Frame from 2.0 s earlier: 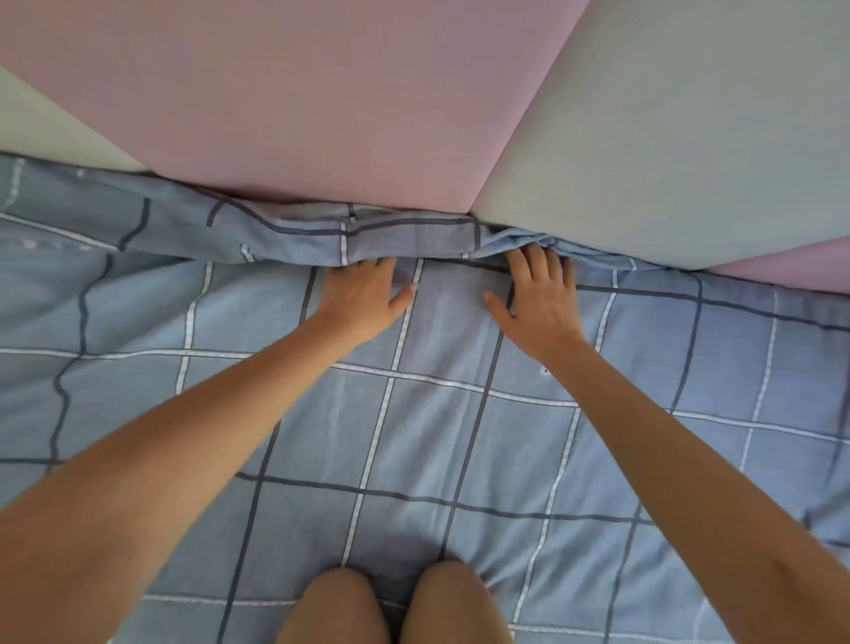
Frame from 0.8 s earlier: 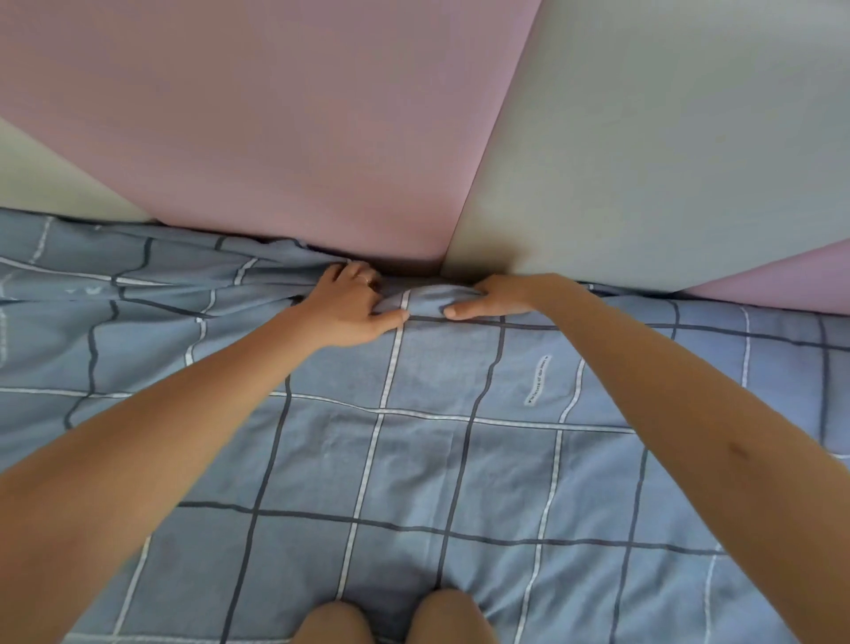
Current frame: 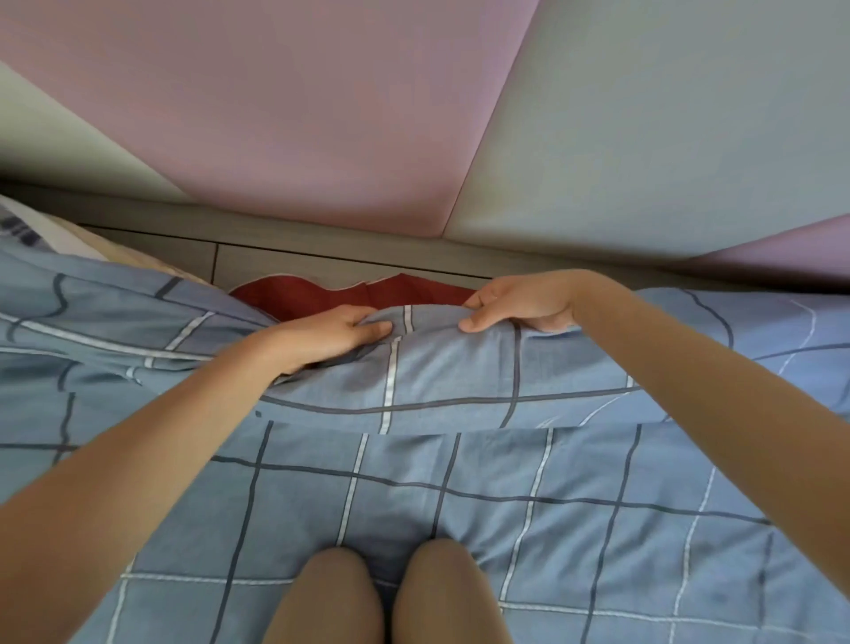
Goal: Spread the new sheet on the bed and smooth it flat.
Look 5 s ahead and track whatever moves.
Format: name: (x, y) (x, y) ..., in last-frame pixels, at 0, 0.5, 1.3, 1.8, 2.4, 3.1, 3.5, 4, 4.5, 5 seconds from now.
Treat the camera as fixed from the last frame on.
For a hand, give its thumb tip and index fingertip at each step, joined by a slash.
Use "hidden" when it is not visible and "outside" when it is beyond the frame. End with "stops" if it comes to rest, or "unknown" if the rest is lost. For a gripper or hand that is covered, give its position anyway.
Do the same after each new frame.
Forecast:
blue checked bed sheet: (425, 451) (395, 461) (260, 459) (225, 453) (233, 451) (295, 471) (304, 444) (377, 386) (391, 397) (386, 391)
red floral mattress pad: (359, 293) (359, 299) (400, 296) (418, 297) (413, 297) (464, 334) hidden hidden hidden hidden
left hand: (395, 322)/(399, 334) (375, 341)/(367, 328) (238, 299)/(236, 283) (259, 292)/(265, 214) (157, 254)/(165, 248) (317, 347)/(269, 361) (318, 290)/(280, 306) (278, 213)/(239, 222) (307, 273)/(253, 219) (319, 249)/(307, 232)
right hand: (461, 335)/(452, 344) (377, 331)/(376, 323) (360, 341)/(360, 324) (349, 354)/(362, 332) (351, 357)/(359, 329) (342, 350)/(378, 358) (376, 344)/(396, 353) (438, 303)/(463, 236) (434, 291)/(543, 270) (435, 302)/(450, 241)

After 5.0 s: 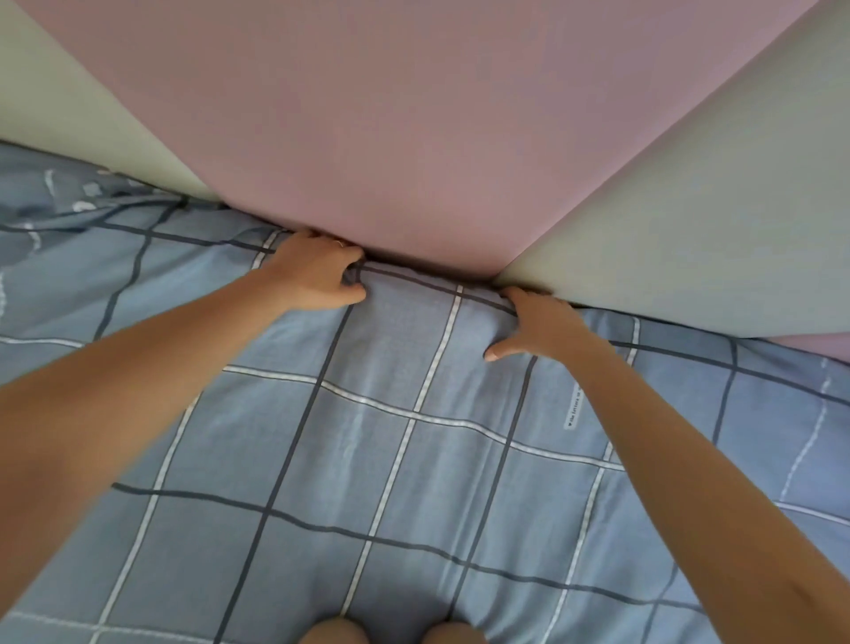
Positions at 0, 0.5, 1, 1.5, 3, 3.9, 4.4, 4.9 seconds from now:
blue checked bed sheet: (418, 445) (401, 441) (441, 452) (462, 458) outside outside outside outside
left hand: (366, 284)/(353, 263) (334, 285)/(286, 227) (396, 382)/(383, 296) (423, 346)/(359, 270) outside outside outside outside
right hand: (480, 354)/(500, 288) (528, 337)/(546, 288) (510, 363)/(567, 304) (487, 391)/(569, 331) outside outside outside outside

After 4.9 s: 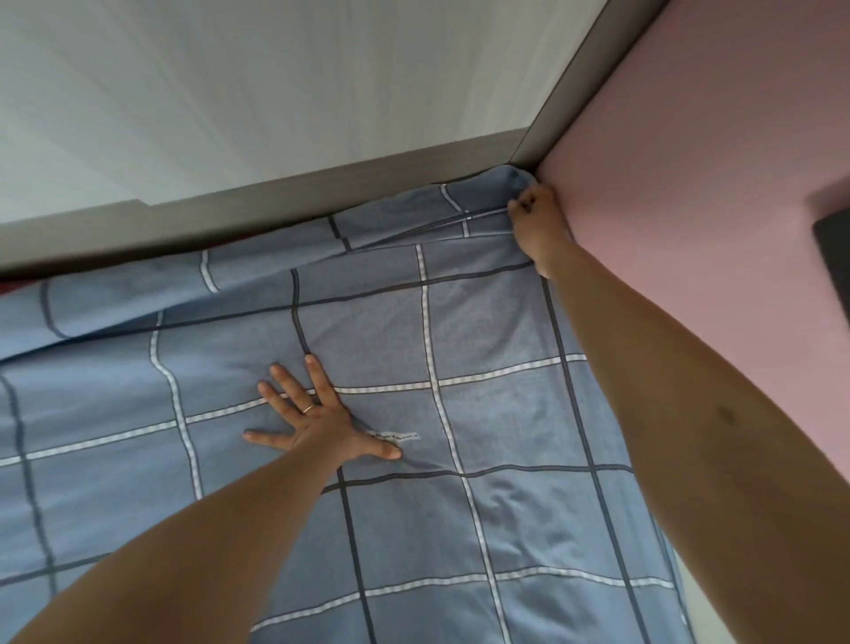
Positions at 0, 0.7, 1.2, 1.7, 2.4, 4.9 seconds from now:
blue checked bed sheet: (405, 471) (385, 476) (331, 507) (445, 535) outside outside
red floral mattress pad: (506, 191) (506, 191) (506, 191) hidden hidden (450, 319)
left hand: (407, 457)/(295, 357) (402, 453)/(296, 356) (408, 458)/(308, 364) (541, 592)/(543, 504) (642, 556)/(626, 516) outside
right hand: (517, 206)/(519, 200) (395, 260)/(420, 201) (427, 595)/(405, 534) outside (617, 642)/(649, 615) outside

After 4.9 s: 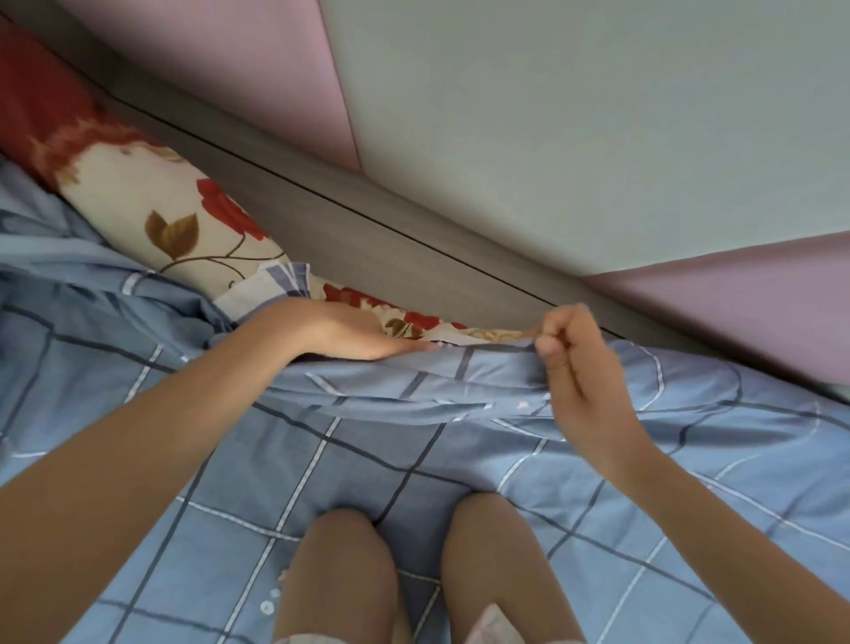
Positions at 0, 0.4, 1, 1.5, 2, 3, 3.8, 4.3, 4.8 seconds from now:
blue checked bed sheet: (405, 458) (388, 434) (314, 445) (269, 444) (248, 430) (218, 433) (270, 437) (213, 439) (201, 462)
red floral mattress pad: (153, 212) (129, 182) (100, 149) (42, 140) outside outside outside outside outside
left hand: (439, 349)/(376, 374) (407, 261)/(366, 314) (382, 337)/(364, 337) (341, 313)/(348, 319) (262, 165)/(250, 158) (205, 191)/(159, 200) (112, 270)/(120, 284) (72, 172)/(53, 122) (173, 292)/(145, 291)
right hand: (543, 326)/(548, 344) (421, 339)/(439, 329) (427, 309)/(416, 326) (416, 327)/(409, 342) (410, 332)/(406, 344) (399, 333)/(404, 348) (411, 261)/(407, 236) (235, 302)/(276, 311) (229, 325)/(284, 334)

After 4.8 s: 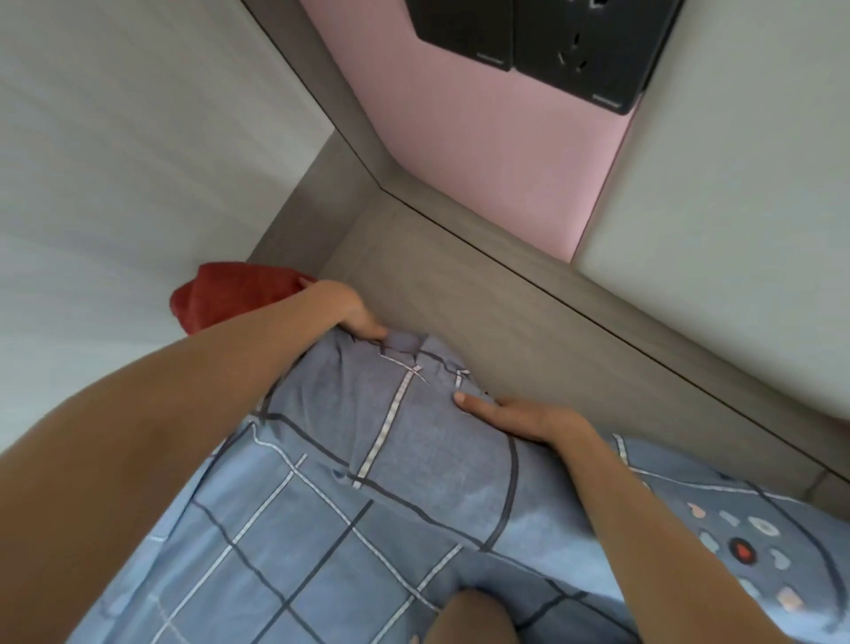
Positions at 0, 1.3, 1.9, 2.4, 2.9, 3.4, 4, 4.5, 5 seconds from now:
blue checked bed sheet: (385, 498) (437, 372) (478, 387) (432, 408) (385, 385) (376, 360) (385, 342) (384, 371) (389, 384)
red floral mattress pad: (232, 292) hidden (170, 470) stops
left hand: (396, 344)/(367, 335) (377, 157)/(379, 149) (459, 213)/(426, 184) (410, 330)/(359, 306) (354, 320)/(276, 299) (352, 319)/(276, 298) (354, 320)/(277, 298) (336, 310)/(284, 306) (299, 311)/(287, 325)
right hand: (451, 388)/(472, 399) (545, 333)/(532, 294) (525, 349)/(564, 269) (506, 383)/(455, 308) (353, 244)/(337, 197) (365, 195)/(380, 160) (357, 214)/(365, 203) (344, 279)/(325, 226) (327, 285)/(335, 245)

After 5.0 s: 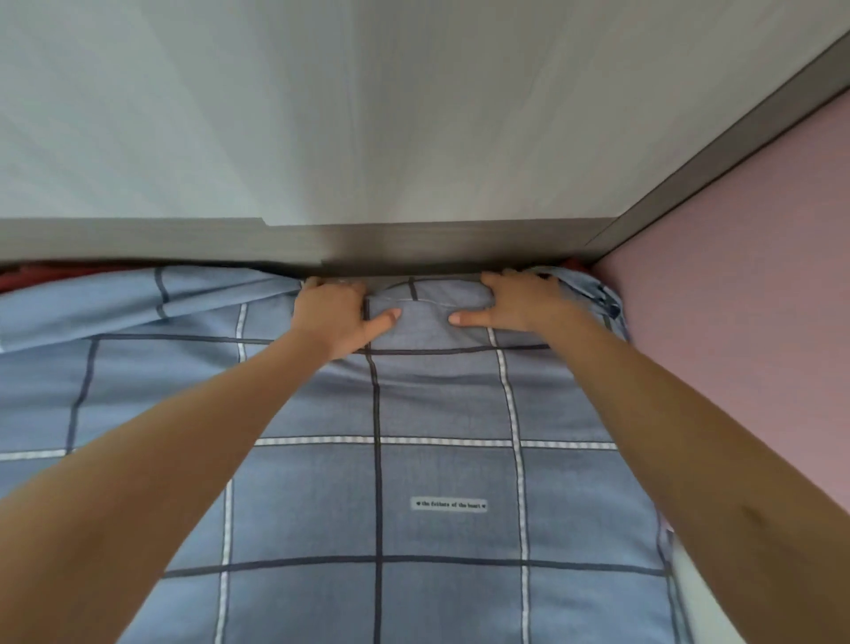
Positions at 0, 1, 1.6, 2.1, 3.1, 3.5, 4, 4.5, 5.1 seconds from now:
blue checked bed sheet: (398, 458) (410, 435) (359, 451) (87, 582) (8, 506) (106, 491) (93, 486) (58, 494) outside
red floral mattress pad: (46, 275) (46, 275) (46, 275) (46, 275) (46, 275) (46, 275) (46, 275) outside outside
left hand: (395, 304)/(360, 293) (381, 289)/(362, 279) (375, 292)/(362, 290) outside outside (37, 291)/(32, 287) (6, 289)/outside outside outside
right hand: (449, 316)/(478, 281) (487, 272)/(498, 292) (411, 329)/(421, 299) (142, 587)/(57, 555) (125, 400)/(99, 322) (100, 339)/(153, 276) (66, 350)/(136, 305) (128, 297)/(156, 296) (107, 335)/(83, 337)

